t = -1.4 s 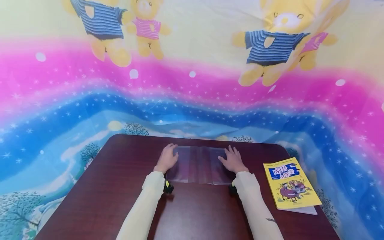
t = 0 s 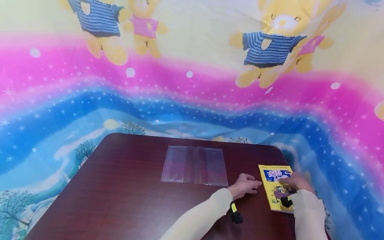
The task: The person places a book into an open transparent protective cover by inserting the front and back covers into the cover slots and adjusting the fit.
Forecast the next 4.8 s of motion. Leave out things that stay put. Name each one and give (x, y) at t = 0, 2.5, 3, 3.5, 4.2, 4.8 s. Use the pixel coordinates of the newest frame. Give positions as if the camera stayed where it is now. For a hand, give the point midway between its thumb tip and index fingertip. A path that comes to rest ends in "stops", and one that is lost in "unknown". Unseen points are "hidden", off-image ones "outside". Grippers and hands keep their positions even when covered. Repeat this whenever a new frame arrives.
yellow paperback book: (280, 188) (275, 183) (264, 177) (252, 173) (236, 166) (225, 163)
left hand: (261, 182) (261, 180) (253, 173) (240, 168) (224, 162) (214, 159)

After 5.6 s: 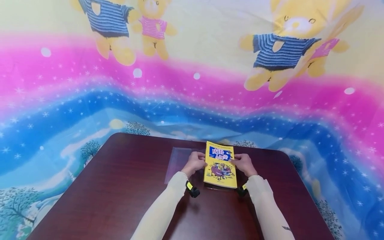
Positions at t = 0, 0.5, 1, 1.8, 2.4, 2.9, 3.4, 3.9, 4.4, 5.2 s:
yellow paperback book: (220, 165) (217, 166) (216, 168) (216, 168) (216, 168) (216, 169) (216, 169) (216, 167) (214, 167) (212, 167)
left hand: (209, 161) (205, 164) (204, 164) (204, 168) (204, 167) (205, 168) (209, 169) (201, 157) (192, 159) (192, 162)
right hand: (233, 160) (229, 160) (228, 161) (228, 163) (228, 163) (229, 163) (229, 160) (227, 154) (222, 148) (209, 152)

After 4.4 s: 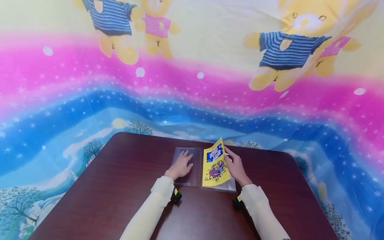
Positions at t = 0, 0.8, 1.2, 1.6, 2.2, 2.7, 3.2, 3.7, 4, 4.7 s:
right hand: (226, 150) (212, 153) (208, 152) (205, 154) (203, 157) (203, 158) (203, 160) unknown

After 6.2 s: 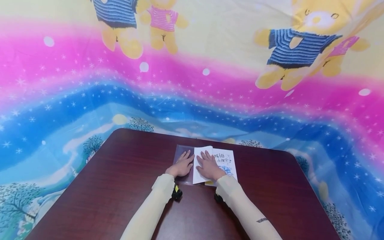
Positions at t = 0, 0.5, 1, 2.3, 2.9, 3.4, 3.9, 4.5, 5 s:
yellow paperback book: (215, 166) (215, 166) (214, 166) (211, 165) (209, 165) (209, 165) (208, 165) stops

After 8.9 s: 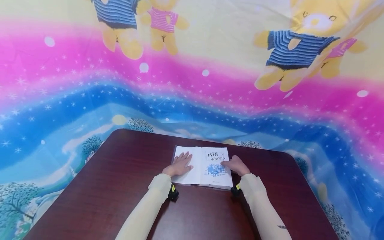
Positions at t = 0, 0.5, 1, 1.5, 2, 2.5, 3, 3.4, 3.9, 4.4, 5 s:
yellow paperback book: (202, 167) (202, 167) (202, 166) (202, 165) (203, 165) (203, 166) (202, 166) (201, 165) (200, 164) (198, 162) (191, 160)
left hand: (194, 161) (194, 160) (194, 160) (194, 160) (194, 161) (194, 160) (193, 160) (193, 161) (192, 161) (188, 147) (182, 140)
right hand: (228, 163) (228, 164) (226, 164) (226, 157) (225, 156) (226, 158) (228, 152) (225, 148) (216, 143) (210, 142) (205, 143)

